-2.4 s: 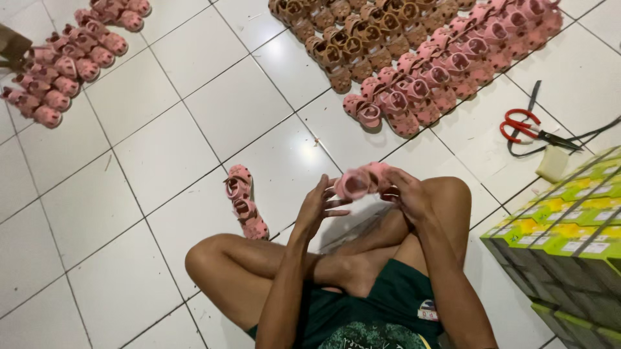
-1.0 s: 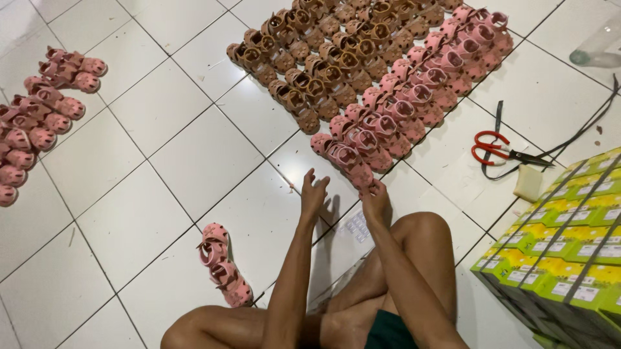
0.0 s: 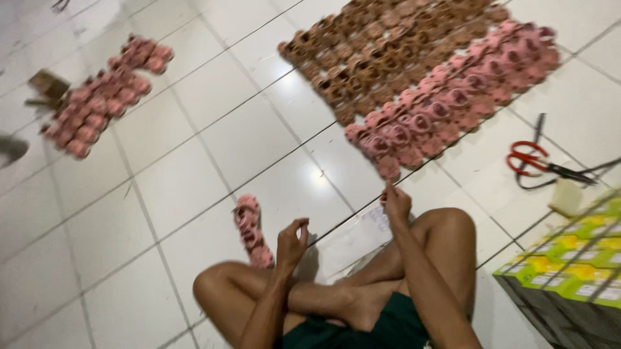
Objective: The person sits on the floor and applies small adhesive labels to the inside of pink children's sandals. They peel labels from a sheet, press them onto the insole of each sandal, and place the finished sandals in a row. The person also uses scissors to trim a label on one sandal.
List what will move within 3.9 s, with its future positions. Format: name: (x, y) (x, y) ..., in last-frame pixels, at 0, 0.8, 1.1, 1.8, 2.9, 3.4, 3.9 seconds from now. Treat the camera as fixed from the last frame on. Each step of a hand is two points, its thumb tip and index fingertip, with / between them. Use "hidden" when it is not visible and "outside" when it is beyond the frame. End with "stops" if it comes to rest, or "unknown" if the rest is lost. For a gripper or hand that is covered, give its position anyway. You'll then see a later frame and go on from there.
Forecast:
pink child's sandal: (258, 250) (269, 260) (289, 251) (291, 257) (309, 316) (321, 321) (321, 320)
pink child's sandal: (247, 214) (258, 219) (285, 209) (292, 214) (290, 229) (299, 224) (298, 222)
left hand: (307, 224)/(307, 217) (254, 229)/(256, 217) (273, 223)/(261, 213) (300, 255)/(279, 242) (276, 285)/(296, 251) (288, 286)/(309, 253) (286, 285)/(308, 251)
right hand: (387, 175)/(382, 188) (374, 215)/(375, 221) (367, 224)/(370, 228) (369, 236)/(372, 236) (361, 251)/(365, 250) stops

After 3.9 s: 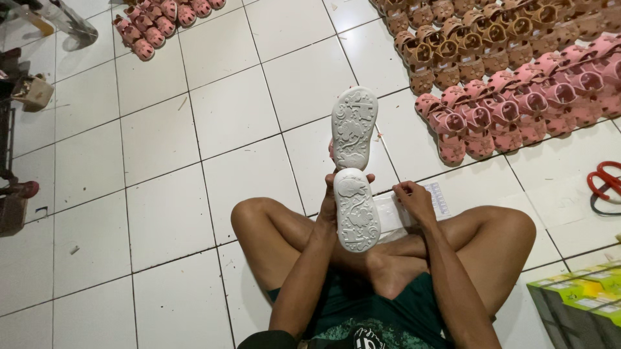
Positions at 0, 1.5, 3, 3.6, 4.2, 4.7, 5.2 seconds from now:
pink child's sandal: (355, 210) (292, 196) stops
pink child's sandal: (353, 127) (307, 158) stops
left hand: (329, 178)/(353, 159) (376, 188)/(370, 175) (402, 202)/(406, 186) (400, 193)/(399, 181) (402, 195)/(399, 194) (404, 194)/(405, 195) (408, 189)/(403, 189)
right hand: (394, 188)/(397, 189) (417, 194)/(434, 178) (415, 203)/(429, 196) (418, 204)/(428, 202) (414, 203)/(438, 186) stops

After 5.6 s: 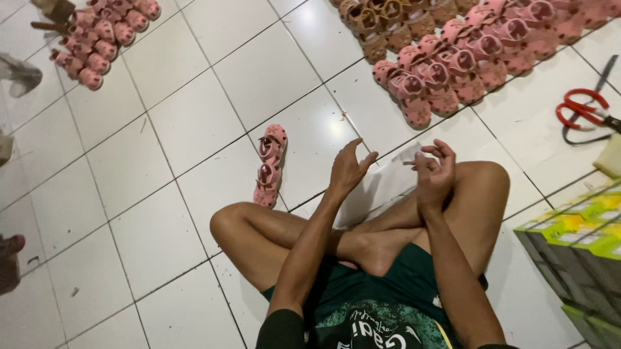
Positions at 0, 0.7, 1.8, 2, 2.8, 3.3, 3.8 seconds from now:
pink child's sandal: (266, 185) (304, 184) (338, 193) (344, 198) (347, 190) (350, 185) (345, 178)
small adhesive label: (419, 153) hidden (375, 162) stops
small adhesive label: (408, 163) hidden (369, 176) (364, 179) (374, 178) (368, 183) (364, 183)
left hand: (373, 155)/(357, 140) (301, 188)/(298, 167) (342, 205)/(351, 187) (344, 212)/(354, 192) (342, 190)/(352, 186) (335, 181)/(360, 176) (354, 199)/(347, 171)
right hand: (419, 155)/(436, 142) (454, 146)/(450, 138) (383, 178)/(388, 160) (379, 182)/(382, 162) (385, 177)/(393, 164) (373, 186)/(389, 166) (372, 184)/(391, 162)

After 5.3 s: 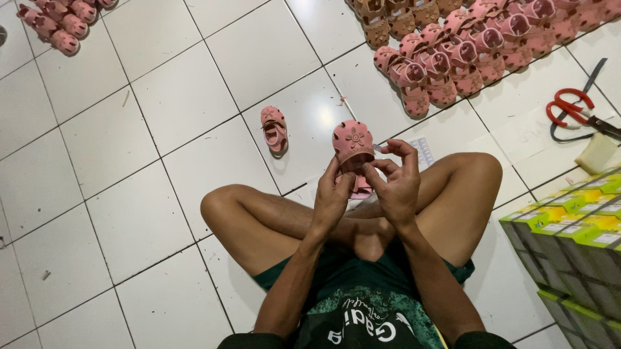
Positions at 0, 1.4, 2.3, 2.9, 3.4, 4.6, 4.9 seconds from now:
pink child's sandal: (354, 158) (353, 160) (351, 155) (349, 155) (369, 83) (363, 69) (345, 42)
small adhesive label: (378, 147) (383, 146) (376, 144) (410, 142) hidden hidden hidden
left hand: (350, 175)/(354, 153) (349, 169)/(349, 153) (331, 154)/(344, 146) (353, 158)/(355, 153) (368, 82)/(370, 81) (363, 69)/(351, 67) (337, 39)/(333, 35)
right hand: (365, 168)/(388, 143) (367, 168)/(394, 143) (378, 162)/(390, 142) (408, 156)/(420, 139) (419, 140)/(425, 129) (396, 138)/(402, 131) (388, 143)/(393, 137)

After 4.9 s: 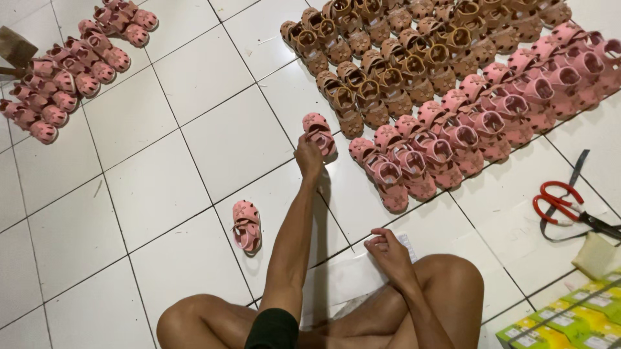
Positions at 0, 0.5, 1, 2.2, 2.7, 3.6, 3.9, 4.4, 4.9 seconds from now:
pink child's sandal: (319, 136) (314, 109) (313, 103) stops
pink child's sandal: (246, 227) (246, 227) (246, 227) (273, 232) (308, 242) (291, 277) (295, 276) (375, 238) (322, 230)
small adhesive label: hidden hidden hidden hidden (336, 259) (327, 279) (330, 288) (347, 262) (363, 237)
left hand: (310, 135)/(307, 128) (310, 104)/(301, 105) (303, 106)/(307, 106) (270, 240)/(279, 236) (312, 275)/(303, 249) (293, 309)/(288, 275) (298, 311)/(291, 276) (390, 290)/(379, 248) (337, 260)/(325, 230)
right hand: (367, 245)/(373, 233) (359, 247)/(364, 237) (358, 246)/(363, 236) (371, 241)/(375, 229) (339, 284)/(351, 253) (321, 313)/(345, 283) (319, 323)/(347, 296) (386, 295)/(431, 265) (361, 273)/(379, 237)

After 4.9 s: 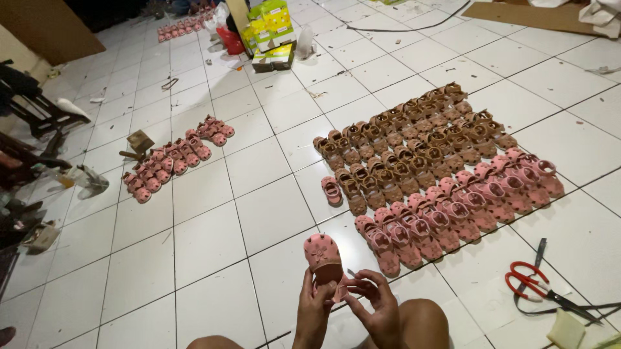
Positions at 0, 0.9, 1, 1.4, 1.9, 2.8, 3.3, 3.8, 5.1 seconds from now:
pink child's sandal: (325, 267) (241, 296) (239, 283) (259, 261) (278, 266) (302, 273) (448, 333) (444, 306) (313, 284)
small adhesive label: (351, 272) (313, 287) (310, 282) (300, 270) (289, 274) hidden hidden hidden (330, 296)
left hand: (331, 282)/(327, 266) (236, 303)/(244, 293) (236, 294)/(244, 279) (265, 283)/(264, 263) (275, 285)/(276, 267) (295, 288)/(301, 275) (485, 315)/(488, 307) (469, 297)/(472, 289) (309, 303)/(310, 283)
right hand: (349, 298)/(362, 273) (320, 290)/(325, 279) (318, 285)/(323, 275) (310, 271)/(315, 257) (298, 273)/(305, 266) (320, 286)/(332, 284) outside outside (342, 299)/(349, 292)

